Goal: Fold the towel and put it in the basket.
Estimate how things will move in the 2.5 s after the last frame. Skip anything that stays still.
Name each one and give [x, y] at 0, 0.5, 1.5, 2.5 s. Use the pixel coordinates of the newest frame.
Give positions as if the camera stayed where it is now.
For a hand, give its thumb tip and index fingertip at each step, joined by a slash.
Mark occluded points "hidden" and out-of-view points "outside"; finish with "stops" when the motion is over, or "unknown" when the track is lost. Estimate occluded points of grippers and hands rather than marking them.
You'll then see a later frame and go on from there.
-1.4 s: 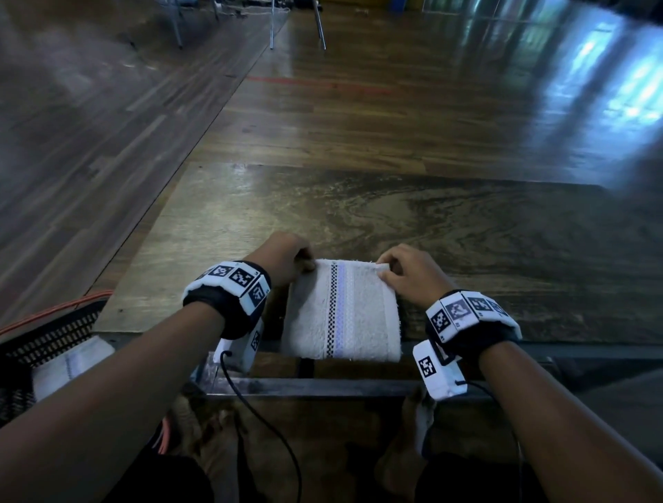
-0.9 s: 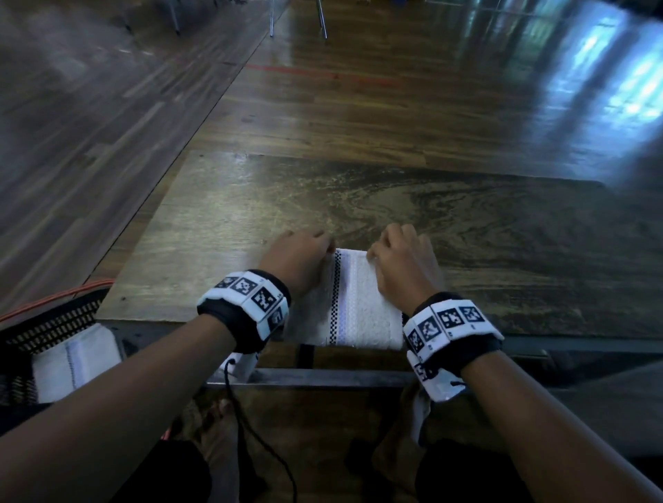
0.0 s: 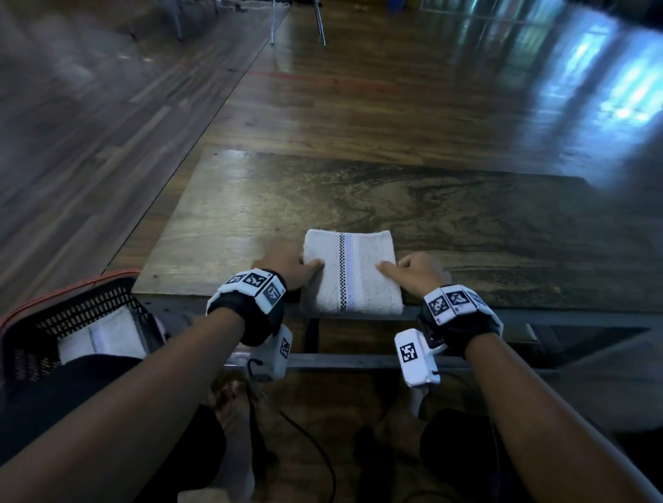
white towel with checkered and purple stripe: [351, 273] [341, 337] [125, 486] [101, 343]
left hand: [322, 259]/[300, 276] [300, 336]/[304, 336] outside/[67, 502] [62, 363]/[57, 356]
right hand: [376, 260]/[399, 286] [379, 338]/[389, 326] [163, 444]/[159, 444] [124, 324]/[132, 319]

